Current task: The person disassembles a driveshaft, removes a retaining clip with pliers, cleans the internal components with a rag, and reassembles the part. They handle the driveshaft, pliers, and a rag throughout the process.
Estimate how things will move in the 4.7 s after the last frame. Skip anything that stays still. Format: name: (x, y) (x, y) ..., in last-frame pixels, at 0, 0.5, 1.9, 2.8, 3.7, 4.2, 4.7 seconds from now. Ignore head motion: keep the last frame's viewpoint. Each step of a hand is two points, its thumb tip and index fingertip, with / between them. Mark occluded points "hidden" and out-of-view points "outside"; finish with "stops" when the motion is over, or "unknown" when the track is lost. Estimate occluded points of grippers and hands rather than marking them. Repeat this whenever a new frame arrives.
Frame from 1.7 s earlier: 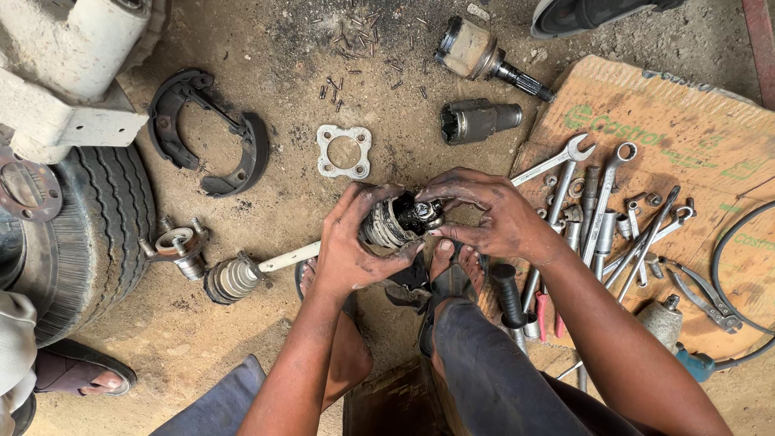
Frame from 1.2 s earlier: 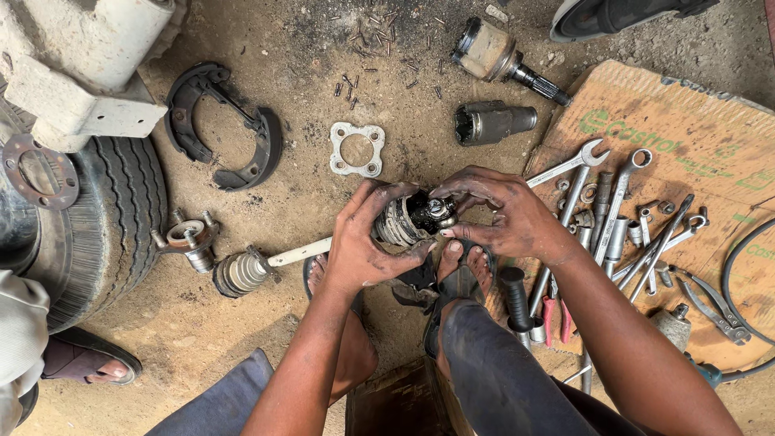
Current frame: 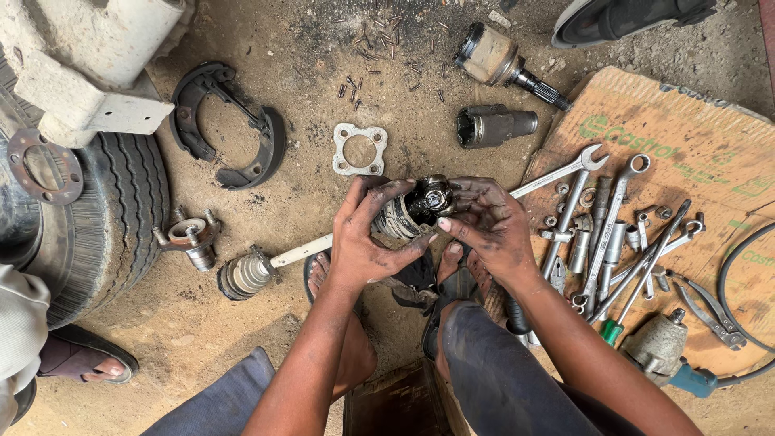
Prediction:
driveshaft with ribbed rubber boots: (325, 243) (331, 247) (331, 247) (340, 250) (339, 238) stops
dark greasy rag: (414, 283) (414, 283) (414, 283) (414, 283) (414, 283) (410, 307) (503, 291)
left hand: (428, 237)/(407, 183) (427, 255)/(413, 191) (432, 260)/(417, 190) (448, 261)/(427, 198) (441, 257)/(436, 227) (409, 314)/(420, 280) (460, 253)/(449, 240)
right hand: (445, 222)/(453, 187) (444, 223)/(459, 196) (451, 190)/(451, 190) (453, 186)/(463, 186) outside (506, 108)/(522, 75) (534, 217)/(518, 210)

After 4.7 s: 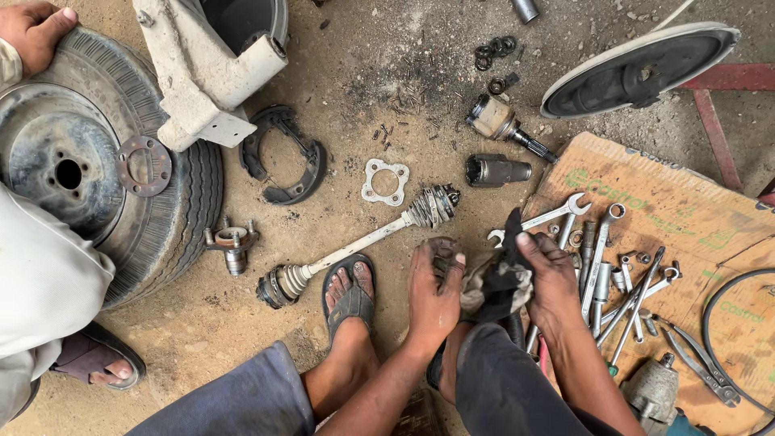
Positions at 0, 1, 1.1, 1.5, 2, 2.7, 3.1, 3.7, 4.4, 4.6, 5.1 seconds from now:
driveshaft with ribbed rubber boots: (358, 245) (358, 245) (358, 245) (358, 245) (358, 245) (404, 243) (399, 281) (405, 409) (401, 378) stops
dark greasy rag: (499, 281) (497, 249) (493, 263) (514, 267) (536, 295) (587, 337) outside stops
left hand: (462, 262)/(453, 252) (483, 239)/(471, 226) (468, 231)/(477, 244) (477, 249)/(520, 269) (474, 322)/(471, 302) (407, 250)/(390, 220) (446, 281)/(433, 256) (456, 393)/(390, 256) (474, 360)/(452, 279) (472, 362)/(453, 281) (475, 367)/(453, 284)
right hand: (524, 238)/(511, 235) (495, 310)/(489, 289) (486, 306)/(481, 288) (487, 322)/(504, 271) (574, 257)/(556, 256) (589, 268)/(603, 260) (668, 416)/(682, 329) outside/(434, 395) (432, 414)/(435, 371) (436, 413)/(437, 371) (442, 403)/(441, 360)

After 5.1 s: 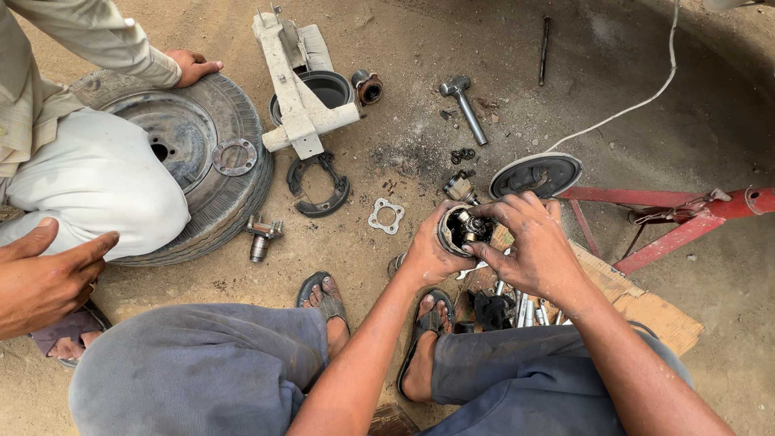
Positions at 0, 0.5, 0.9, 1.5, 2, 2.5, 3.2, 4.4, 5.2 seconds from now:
driveshaft with ribbed rubber boots: (459, 231) (459, 231) (460, 231) (462, 230) (462, 230) (463, 231) (460, 224) (460, 216) (460, 210)
left hand: (482, 262)/(470, 214) (482, 262)/(471, 212) (483, 261)/(472, 212) (483, 262)/(473, 212) (485, 261)/(474, 213) (486, 260)/(474, 213) (488, 249)/(468, 208) (490, 240)/(467, 197) (489, 236)/(466, 195)
right hand: (475, 252)/(477, 217) (477, 251)/(478, 215) (476, 249)/(480, 214) (477, 250)/(476, 214) (478, 251)/(484, 215) (475, 250)/(481, 214) (476, 245)/(484, 224) (504, 246)/(504, 189) (503, 236)/(511, 185)

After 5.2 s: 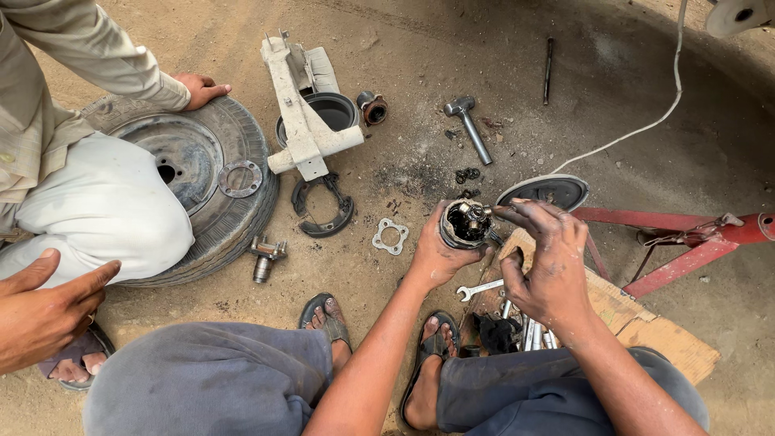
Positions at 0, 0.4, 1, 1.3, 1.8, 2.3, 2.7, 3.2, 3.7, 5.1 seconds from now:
driveshaft with ribbed rubber boots: (464, 225) (461, 225) (465, 225) (470, 234) (459, 228) (457, 221) (458, 219) (459, 220) (456, 220) (441, 237)
dark greasy rag: (496, 333) (496, 333) (496, 333) (496, 333) (496, 333) (496, 333) (496, 333) (496, 333) (496, 333) (537, 328)
left hand: (493, 252)/(469, 210) (492, 253)/(469, 209) (493, 253)/(470, 209) (493, 261)/(472, 213) (487, 254)/(461, 210) (485, 248)/(462, 206) (487, 248)/(462, 206) (486, 246)/(460, 205) (489, 248)/(461, 203) (471, 258)/(448, 223)
right hand: (507, 253)/(514, 203) (507, 255)/(498, 206) (499, 257)/(488, 216) (505, 249)/(497, 199) (507, 252)/(509, 192) (499, 254)/(513, 193) (495, 260)/(498, 203) (507, 255)/(528, 200) (549, 205)/(518, 182) (543, 332)/(548, 334)

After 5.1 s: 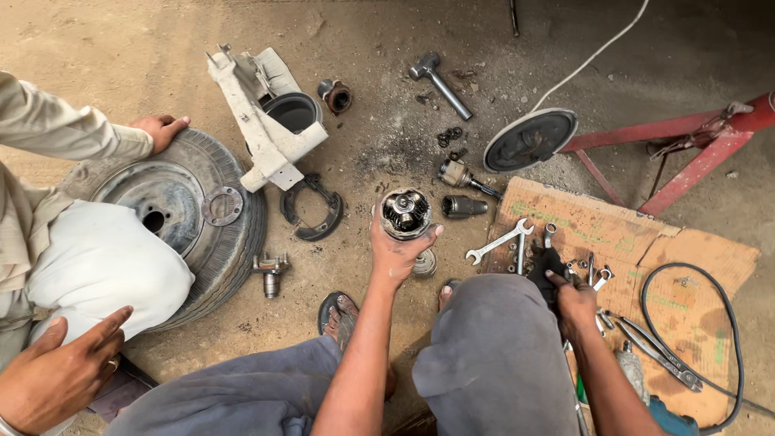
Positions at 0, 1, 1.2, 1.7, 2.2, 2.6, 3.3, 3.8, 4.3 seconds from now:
driveshaft with ribbed rubber boots: (406, 217) (429, 239) (439, 243) (441, 238) (441, 231) (430, 243) (435, 231) (443, 227) (431, 234)
dark greasy rag: (547, 271) (440, 193) (445, 217) (452, 214) (477, 177) (445, 208) (462, 219) (513, 191) (431, 211)
left hand: (440, 231)/(410, 200) (468, 249)/(445, 206) (474, 252)/(460, 215) (472, 252)/(457, 214) (467, 253)/(438, 209) (463, 239)/(435, 205) (466, 240)/(439, 202) (475, 240)/(438, 203) (454, 224)/(449, 209)
right hand: (550, 276)/(556, 277) (474, 245)/(446, 219) (447, 237)/(450, 211) (451, 235)/(441, 205) (463, 176)/(465, 178) (443, 232)/(454, 216) (451, 241)/(463, 215) (501, 201)/(498, 183) (435, 232)/(435, 208)

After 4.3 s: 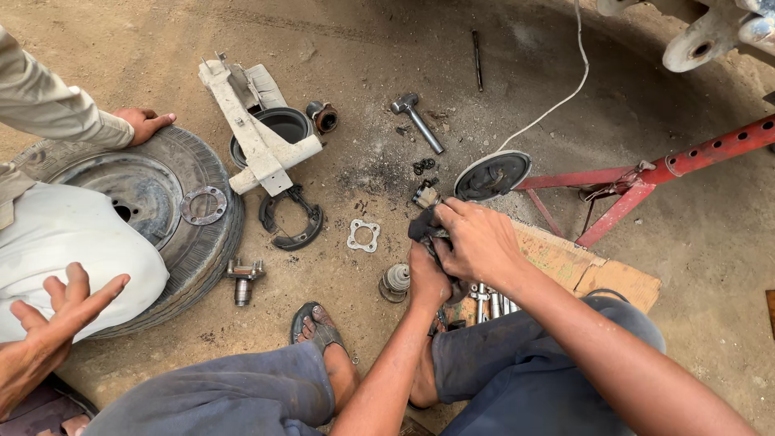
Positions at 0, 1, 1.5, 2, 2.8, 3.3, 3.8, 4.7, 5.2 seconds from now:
driveshaft with ribbed rubber boots: (425, 252) (435, 250) (439, 256) (430, 257) (436, 242) (453, 244) (440, 261) (427, 261) (418, 275)
dark greasy rag: (432, 229) (450, 235) (463, 237) (449, 246) (455, 236) (504, 215) (468, 249) (441, 243) (448, 262)
left hand: (447, 243)/(441, 231) (467, 258)/(439, 231) (475, 273)/(447, 229) (464, 276)/(435, 223) (456, 239)/(438, 215) (477, 259)/(443, 219) (480, 265)/(441, 221) (485, 275)/(468, 256) (477, 277)/(458, 233)
right hand: (442, 244)/(443, 224) (454, 248)/(463, 229) (484, 252)/(468, 225) (467, 267)/(450, 229) (452, 253)/(459, 219) (516, 211)/(509, 204) (489, 259)/(477, 226) (463, 266)/(456, 233) (464, 280)/(452, 248)

